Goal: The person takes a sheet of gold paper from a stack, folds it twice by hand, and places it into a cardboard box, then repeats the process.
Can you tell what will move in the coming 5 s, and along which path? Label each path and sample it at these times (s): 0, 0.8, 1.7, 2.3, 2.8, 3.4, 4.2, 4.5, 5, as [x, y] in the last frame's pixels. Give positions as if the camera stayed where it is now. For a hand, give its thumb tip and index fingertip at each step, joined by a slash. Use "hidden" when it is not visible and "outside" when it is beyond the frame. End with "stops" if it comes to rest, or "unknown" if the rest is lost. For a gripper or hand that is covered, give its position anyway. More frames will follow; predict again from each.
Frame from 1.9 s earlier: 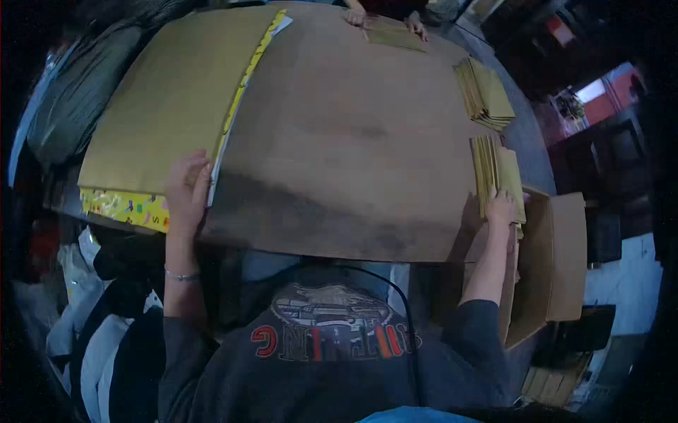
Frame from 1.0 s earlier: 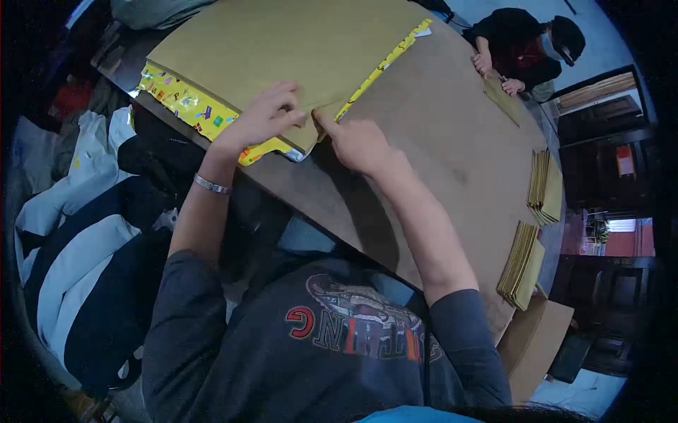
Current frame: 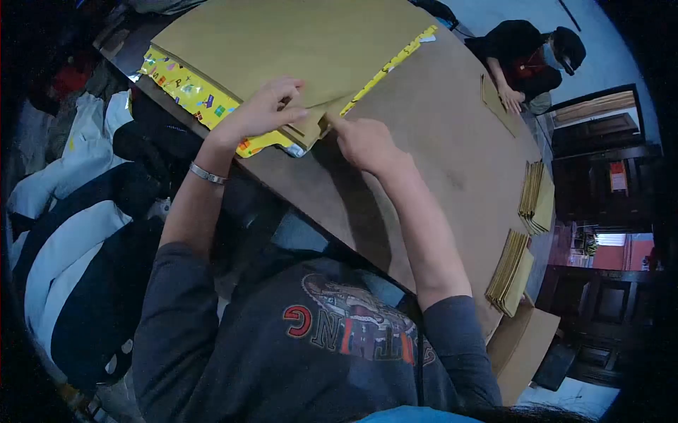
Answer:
gold paper sheet: [291, 51] [291, 53] [308, 35] [323, 97] [331, 113] [367, 111] [514, 214] [446, 219] [438, 200]
left hand: [301, 116]/[302, 95] [302, 123]/[298, 97] [303, 99]/[324, 88] [382, 265]/[393, 257] [244, 50]/[227, 39] [242, 12]/[235, 23] outside [437, 82]/[430, 88] [420, 95]/[412, 100]
right hand: [343, 131]/[331, 115] [341, 132]/[324, 107] [381, 124]/[379, 102] [434, 127]/[428, 140] [431, 147]/[429, 156] [481, 150]/[466, 160] [612, 334]/[608, 318] [567, 241]/[554, 250] [505, 206]/[510, 203]

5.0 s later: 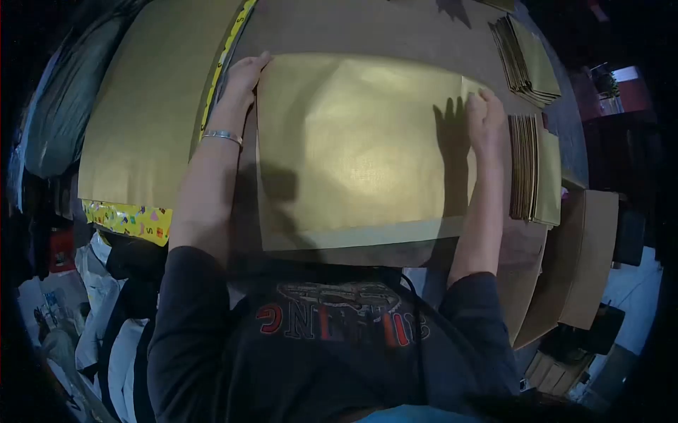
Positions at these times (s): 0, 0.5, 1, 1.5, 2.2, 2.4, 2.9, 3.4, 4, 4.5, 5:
gold paper sheet: [366, 148] [380, 155] [395, 157] [404, 172] [406, 172] [407, 173] [405, 176] [383, 168] [367, 170] [370, 170] [380, 167]
left hand: [270, 51]/[270, 61] [267, 81]/[265, 88] [289, 170]/[280, 152] [283, 179]/[278, 160] [281, 185]/[279, 166] [285, 187]/[281, 174] [286, 186]/[281, 170] [271, 186]/[262, 164] [265, 185]/[253, 162] [268, 187]/[256, 162] [302, 216]/[298, 202]
right hand: [472, 98]/[481, 89] [414, 132]/[426, 113] [415, 133]/[428, 116] [412, 204]/[428, 181] [418, 210]/[434, 191] [418, 210]/[435, 193] [419, 210]/[434, 194] [418, 206]/[431, 188] stops

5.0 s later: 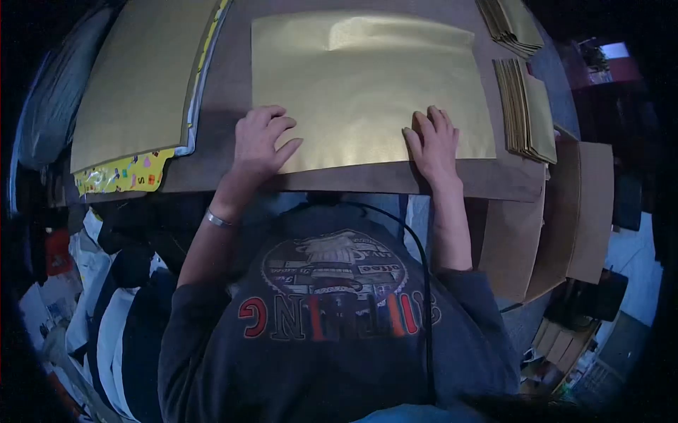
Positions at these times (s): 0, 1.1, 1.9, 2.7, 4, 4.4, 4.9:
gold paper sheet: [369, 90] [387, 86] [377, 94] [376, 84] [363, 68] [366, 74] [357, 80]
left hand: [295, 141]/[290, 126] [336, 145]/[340, 116] [301, 106]/[300, 92] [319, 150]/[328, 120] [310, 145]/[319, 122] [321, 149]/[326, 120] [320, 150]/[327, 117]
right hand: [408, 132]/[419, 115] [467, 129]/[471, 119] [437, 116]/[449, 101] [320, 75]/[328, 51] [238, 39]/[252, 17] [323, 23]/[341, 7] [437, 30]/[457, 29]

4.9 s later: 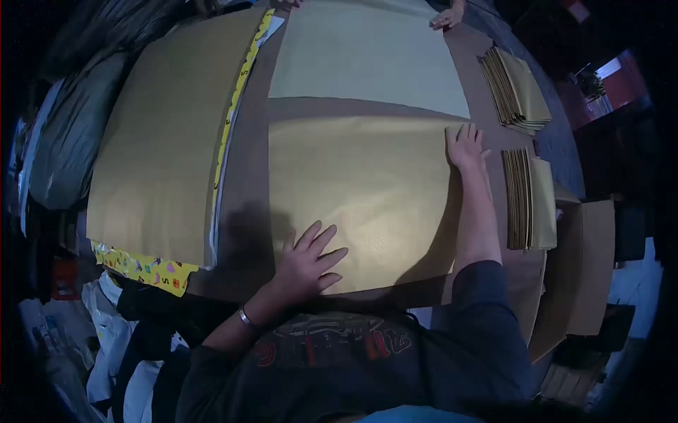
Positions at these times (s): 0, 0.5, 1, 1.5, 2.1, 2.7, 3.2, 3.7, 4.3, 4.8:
gold paper sheet: [371, 201] [375, 197] [369, 213] [374, 235] [383, 242] [371, 301] [375, 273] [389, 218] [381, 211] [378, 216]
left hand: [336, 279]/[343, 251] [326, 282]/[328, 268] [255, 262]/[253, 253] [271, 273]/[267, 252] [264, 236]/[268, 218] [267, 232]/[282, 229] [271, 292]/[285, 288] [281, 243]/[277, 245] [287, 247]/[282, 223] [288, 242]/[285, 226]
right hand: [450, 130]/[468, 124] [267, 144]/[283, 114] [264, 286]/[253, 250] [335, 304]/[336, 271] [365, 298]/[358, 286] [428, 350]/[427, 344] [447, 319]/[447, 312] [479, 224]/[475, 216] [456, 223]/[467, 216] [458, 231]/[461, 227]

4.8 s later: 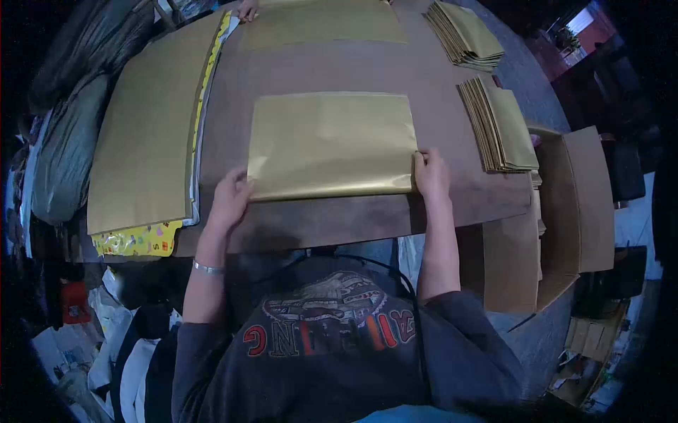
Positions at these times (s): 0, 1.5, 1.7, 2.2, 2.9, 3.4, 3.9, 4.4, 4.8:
gold paper sheet: [333, 146] [329, 147] [329, 146] [328, 146] [327, 148] [323, 145] [315, 150] [311, 153] [319, 150]
left hand: [254, 181]/[252, 170] [264, 126]/[251, 109] [260, 118]/[248, 103] [260, 120]/[252, 104] [258, 121]/[251, 103] [261, 132]/[246, 112] [284, 190]/[281, 157] [324, 233]/[309, 193] [274, 239]/[256, 203]
right hand: [419, 153]/[424, 151] [414, 153]/[420, 156] [414, 153]/[420, 157] [413, 154]/[422, 156] [369, 142]/[380, 124] [312, 144]/[321, 119] [312, 143]/[320, 118] unknown

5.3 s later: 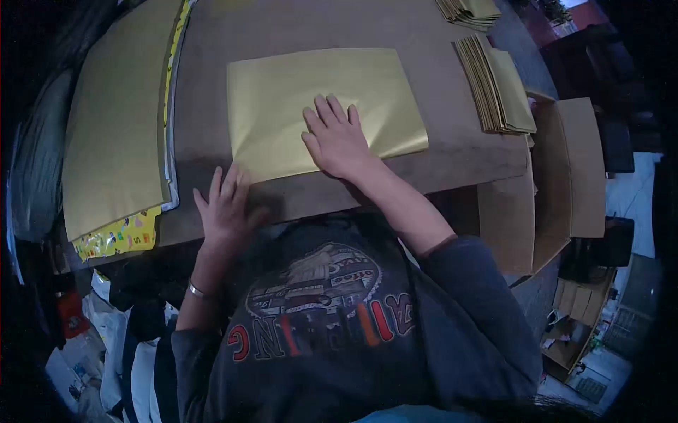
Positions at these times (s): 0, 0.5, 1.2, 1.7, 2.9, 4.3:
gold paper sheet: [326, 111] [322, 113] [315, 132] [321, 167] [309, 137] [306, 135]
left hand: [259, 211]/[246, 173] [239, 192]/[244, 170] [238, 203]/[206, 155] [248, 161]/[251, 149] [253, 169]/[237, 142] [327, 147]/[325, 116]
right hand: [309, 137]/[312, 110] [406, 130]/[415, 110] [361, 164]/[353, 148] [385, 176]/[377, 159] [378, 157]/[385, 137] [376, 149]/[378, 140]

